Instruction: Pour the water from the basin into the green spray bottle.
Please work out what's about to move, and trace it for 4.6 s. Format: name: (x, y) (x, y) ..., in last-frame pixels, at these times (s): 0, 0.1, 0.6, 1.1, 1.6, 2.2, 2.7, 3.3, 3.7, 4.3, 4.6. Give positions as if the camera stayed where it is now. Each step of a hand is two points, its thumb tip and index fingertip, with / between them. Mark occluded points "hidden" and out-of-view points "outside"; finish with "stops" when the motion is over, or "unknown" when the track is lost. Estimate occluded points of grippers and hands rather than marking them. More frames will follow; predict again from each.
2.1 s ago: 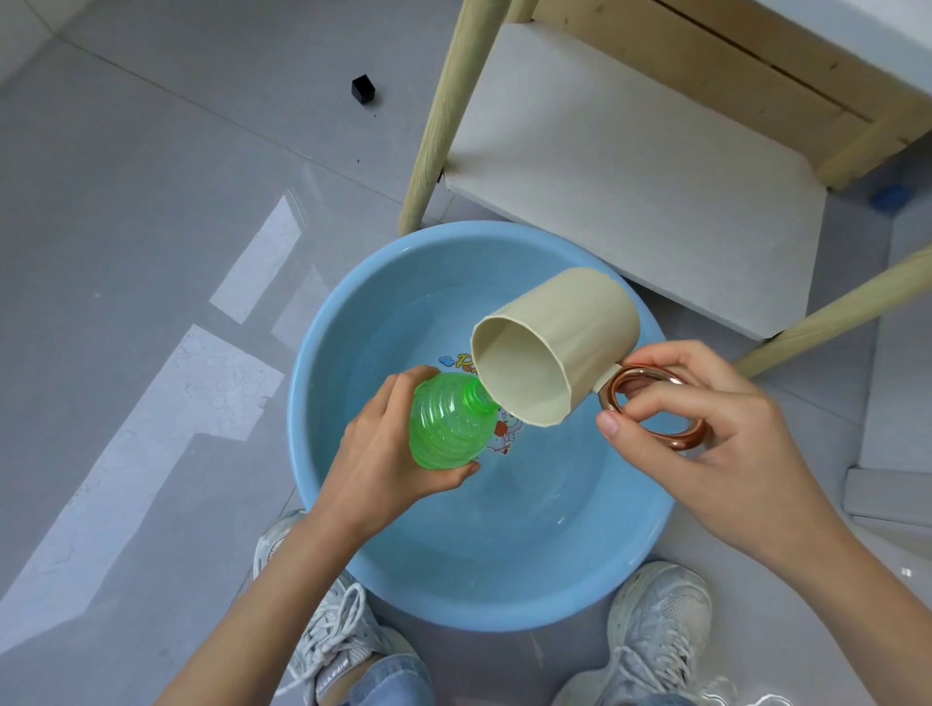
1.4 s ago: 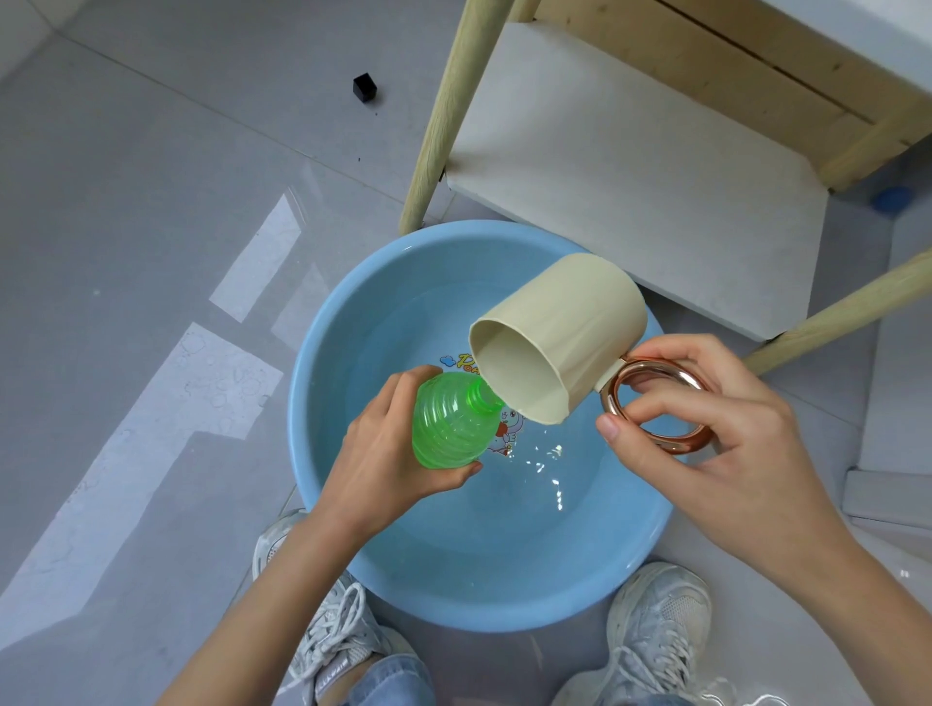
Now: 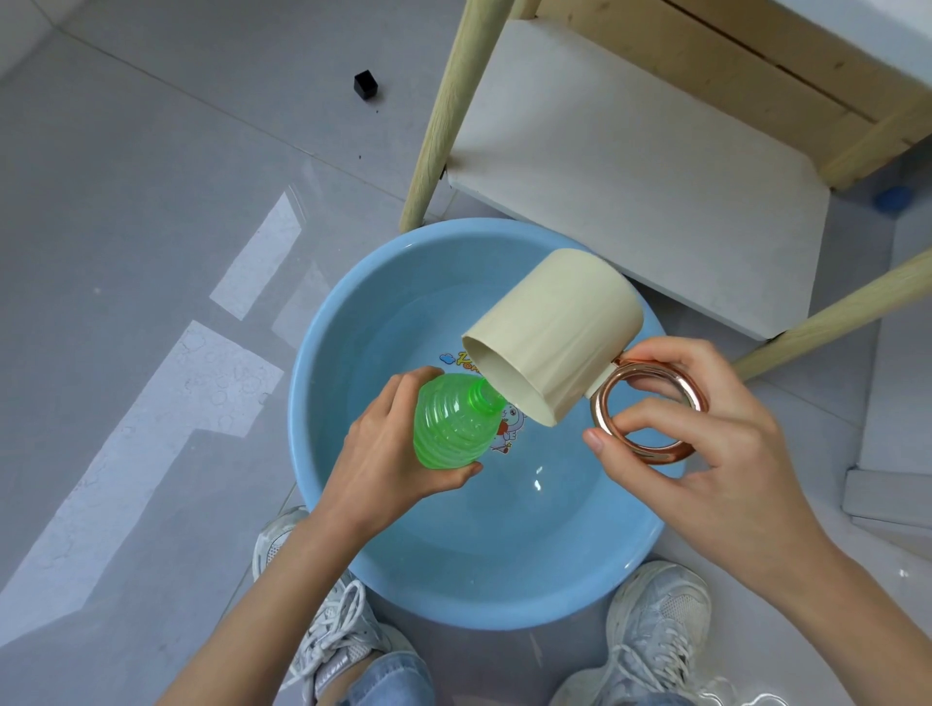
green ribbed bottle: (454, 419) (454, 419) (449, 425) (440, 422) (428, 422) (423, 422) (425, 425) (431, 426) (436, 426) (451, 423) (454, 420)
cream mug with ring handle: (555, 333) (552, 333) (553, 343) (559, 355) (539, 356) (528, 362) (559, 388) (564, 379) (579, 358) (555, 354) (560, 351)
left hand: (483, 470)/(444, 376) (483, 471)/(444, 376) (474, 475)/(437, 384) (471, 473)/(429, 384) (461, 470)/(418, 384) (454, 472)/(413, 387) (455, 475)/(416, 391) (460, 478)/(421, 392) (466, 479)/(428, 387) (481, 479)/(440, 380) (482, 472)/(441, 375)
right hand: (597, 424)/(612, 439) (593, 419)/(606, 437) (569, 408)/(590, 424) (562, 417)/(585, 426) (532, 402)/(553, 418) (522, 393)/(542, 409) (573, 406)/(599, 439) (612, 387)/(619, 438) (693, 397)/(647, 438) (621, 415)/(601, 436) (629, 414)/(605, 446)

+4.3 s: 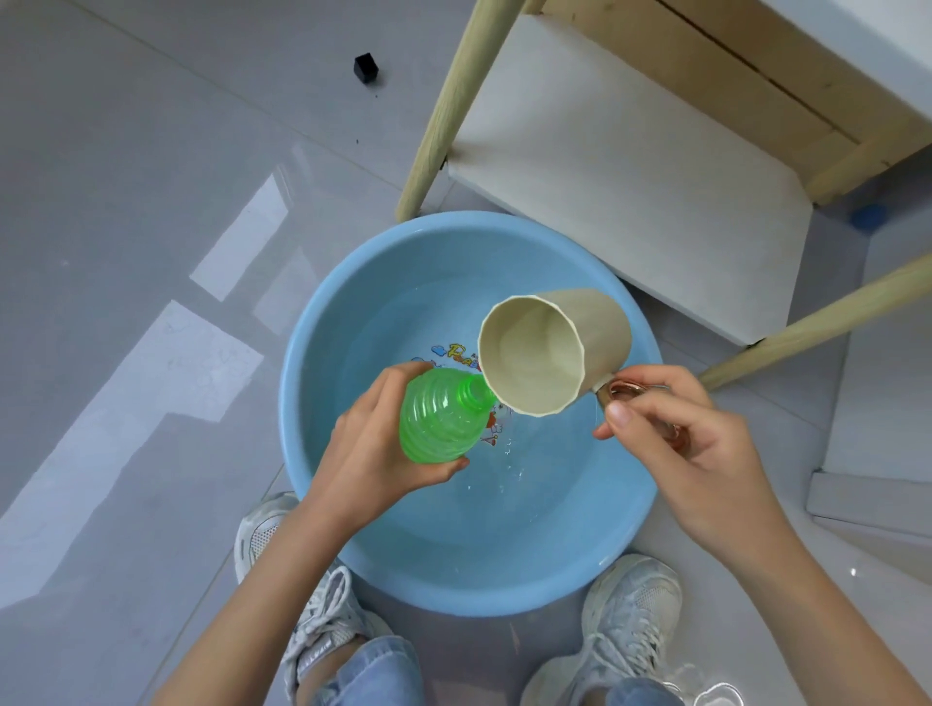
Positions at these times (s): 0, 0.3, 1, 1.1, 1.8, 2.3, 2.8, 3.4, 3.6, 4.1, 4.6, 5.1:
green ribbed bottle: (444, 413) (447, 411) (450, 410) (451, 410) (452, 409) (451, 409) (442, 409) (425, 406) (427, 404) (449, 398) (516, 383) (869, 368)
cream mug with ring handle: (555, 349) (560, 346) (563, 337) (564, 335) (563, 334) (563, 334) (541, 344) (523, 364) (524, 365) (538, 368) stops
left hand: (471, 469)/(434, 371) (473, 463)/(436, 365) (476, 463)/(441, 364) (476, 462)/(442, 363) (476, 462)/(442, 363) (476, 462)/(442, 363) (467, 461)/(431, 366) (463, 457)/(418, 367) (465, 457)/(422, 367) (489, 455)/(443, 361) (571, 478)/(497, 324) outside/(787, 168)
right hand: (617, 410)/(595, 430) (626, 410)/(598, 440) (611, 419)/(607, 440) (612, 418)/(608, 440) (607, 421)/(608, 441) (605, 423)/(609, 439) (608, 381)/(574, 410) (521, 418)/(528, 427) (516, 429)/(531, 439) (535, 426)/(552, 440) (606, 405)/(585, 362) outside

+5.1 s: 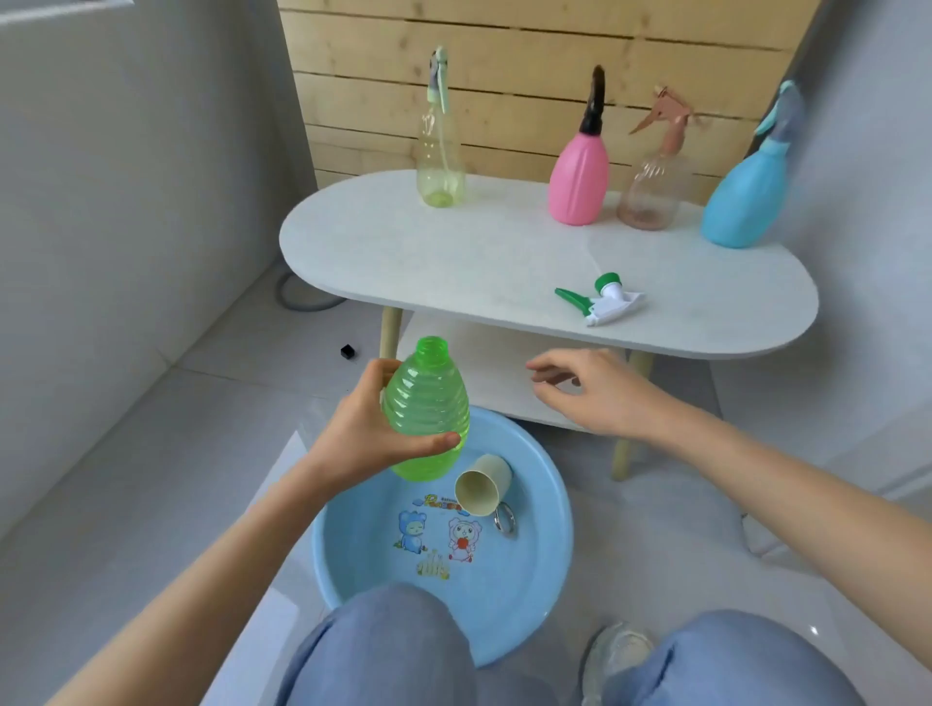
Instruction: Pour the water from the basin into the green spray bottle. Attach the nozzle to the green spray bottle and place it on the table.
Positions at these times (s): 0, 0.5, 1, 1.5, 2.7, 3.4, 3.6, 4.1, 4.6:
green ribbed bottle: (427, 409) (482, 327) (504, 305) (498, 314) (465, 381) (454, 384) (451, 374) (438, 348) (410, 334)
white spray nozzle with green trigger: (607, 301) (607, 301) (607, 301) (596, 323) (743, 198) (673, 214) (568, 186) (459, 187) (441, 175)
left hand: (457, 443)/(417, 374) (525, 351)/(462, 294) (539, 326)/(486, 274) (540, 342)/(482, 285) (505, 417)/(452, 331) (499, 419)/(440, 333) (499, 413)/(438, 326) (477, 380)/(422, 302) (450, 374)/(403, 290)
right hand: (536, 386)/(524, 367) (596, 312)/(597, 269) (586, 321)/(602, 283) (583, 336)/(606, 307) (728, 186)/(712, 193) (646, 220)/(650, 227) (547, 194)/(554, 201) (439, 217)/(440, 206) (421, 204)/(412, 197)

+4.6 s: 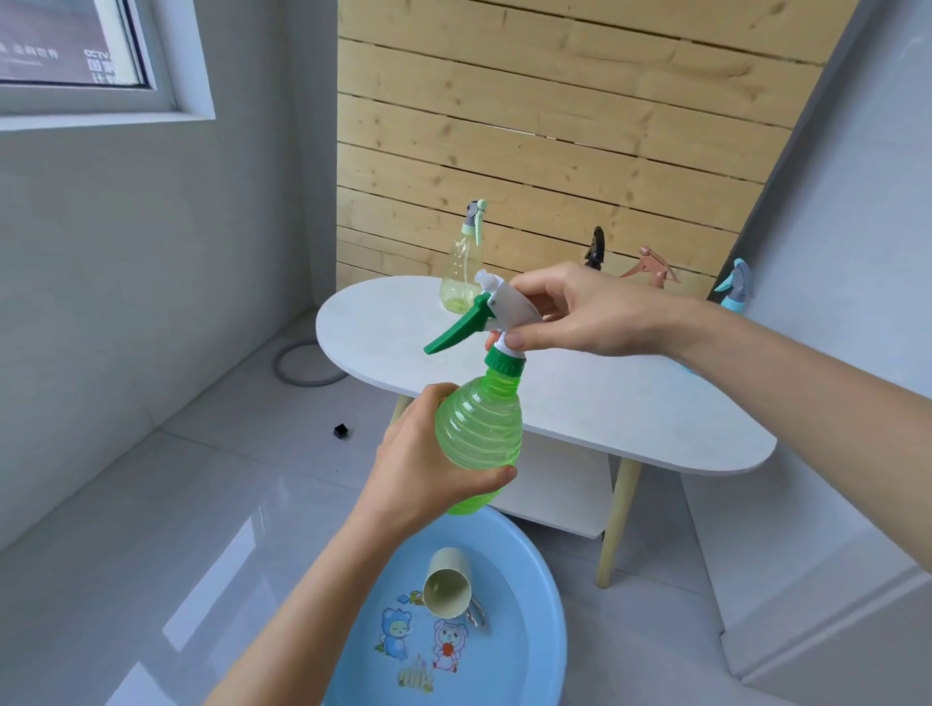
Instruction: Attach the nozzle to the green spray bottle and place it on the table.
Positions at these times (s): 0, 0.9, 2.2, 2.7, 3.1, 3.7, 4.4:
green ribbed bottle: (481, 437) (478, 446) (474, 446) (469, 439) (462, 447) (459, 438) (467, 446)
white spray nozzle with green trigger: (502, 310) (500, 328) (521, 338) (518, 338) (505, 333) (484, 339) (495, 346)
left hand: (517, 475)/(473, 399) (516, 486)/(473, 404) (515, 487)/(470, 401) (511, 479)/(468, 399) (502, 491)/(464, 399) (502, 473)/(454, 395) (509, 477)/(459, 397)
right hand: (505, 340)/(494, 331) (494, 384)/(508, 352) (498, 360)/(507, 342) (504, 276)/(508, 370) (525, 362)/(470, 293) (467, 373)/(479, 326) (468, 388)/(493, 361)

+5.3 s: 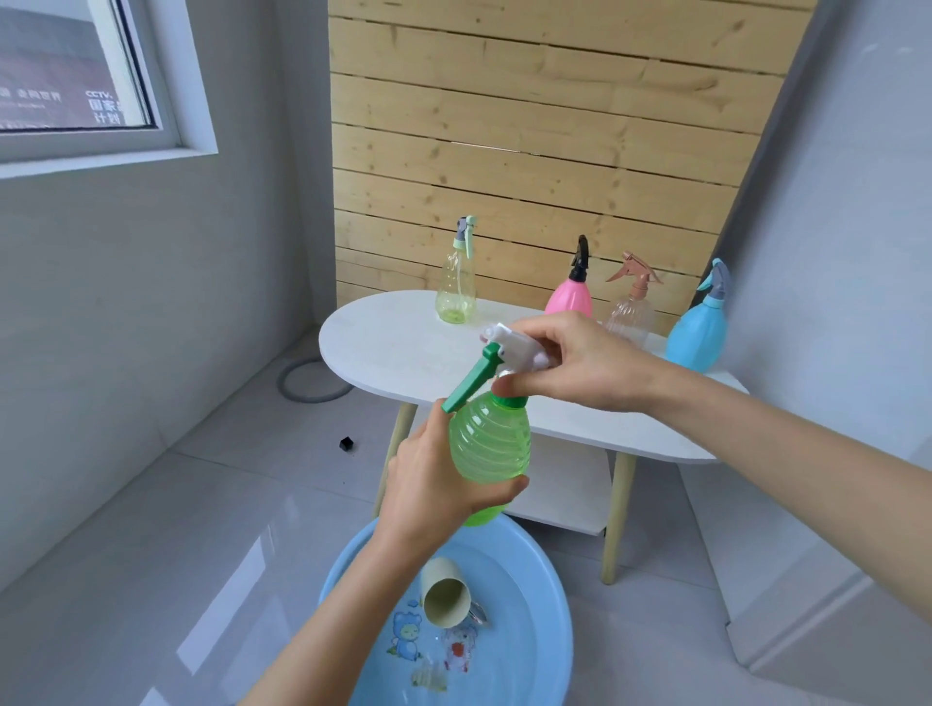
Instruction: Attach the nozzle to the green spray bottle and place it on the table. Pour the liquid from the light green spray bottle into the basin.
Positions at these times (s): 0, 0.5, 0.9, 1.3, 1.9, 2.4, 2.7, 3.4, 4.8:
green ribbed bottle: (489, 451) (524, 436) (554, 375) (547, 322) (519, 307) stops
white spray nozzle with green trigger: (510, 354) (571, 337) (591, 273) (570, 237) (525, 245) (522, 244) (522, 244) (527, 250) (527, 250)
light green clear bottle: (456, 288) (456, 288) (456, 288) (456, 288) (456, 288) (456, 288) (456, 288) (456, 288) (469, 274)
gray spray nozzle with pale green trigger: (463, 231) (463, 231) (463, 231) (463, 231) (463, 231) (463, 231) (463, 231) (463, 231) (489, 192)
left hand: (527, 477)/(477, 412) (561, 467)/(529, 403) (591, 399)/(544, 340) (556, 347)/(534, 300) (528, 323)/(510, 293) (528, 315)/(509, 287) (528, 315)/(506, 284) (465, 274)/(447, 268) (493, 283)/(457, 246)
right hand: (486, 389)/(486, 366) (529, 372)/(545, 349) (552, 312)/(557, 294) (546, 267)/(546, 255) (519, 264)/(515, 254) (522, 259)/(516, 246) (522, 258)/(518, 242) (500, 234)/(496, 214) (476, 191)/(485, 179)

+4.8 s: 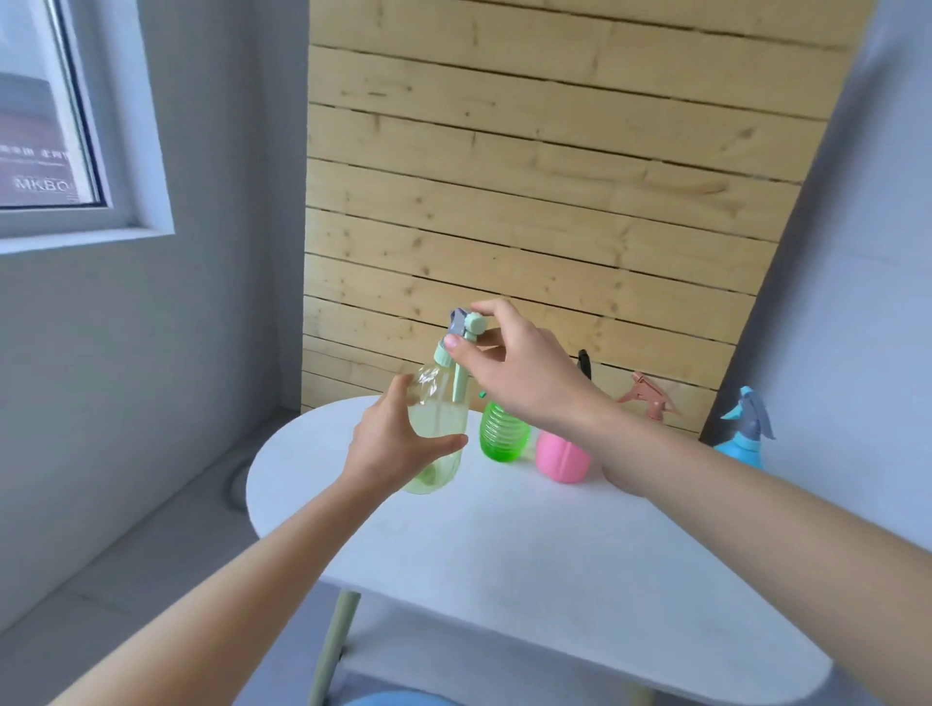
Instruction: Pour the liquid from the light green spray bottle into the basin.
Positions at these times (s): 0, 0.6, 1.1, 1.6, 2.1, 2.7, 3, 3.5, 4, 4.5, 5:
light green clear bottle: (435, 422) (481, 597) outside outside outside outside outside outside outside outside outside
gray spray nozzle with pale green trigger: (462, 329) (657, 521) outside outside outside outside outside outside outside (640, 655) (571, 585)
left hand: (469, 437)/(423, 379) outside/(487, 516) outside/(475, 689) outside outside outside outside outside/(419, 684) outside/(382, 661) outside/(401, 659) outside/(420, 659)
right hand: (442, 332)/(457, 308) (621, 514)/(672, 473) outside/(632, 700) outside outside outside outside outside outside (645, 645)/(651, 606) (578, 572)/(590, 546)

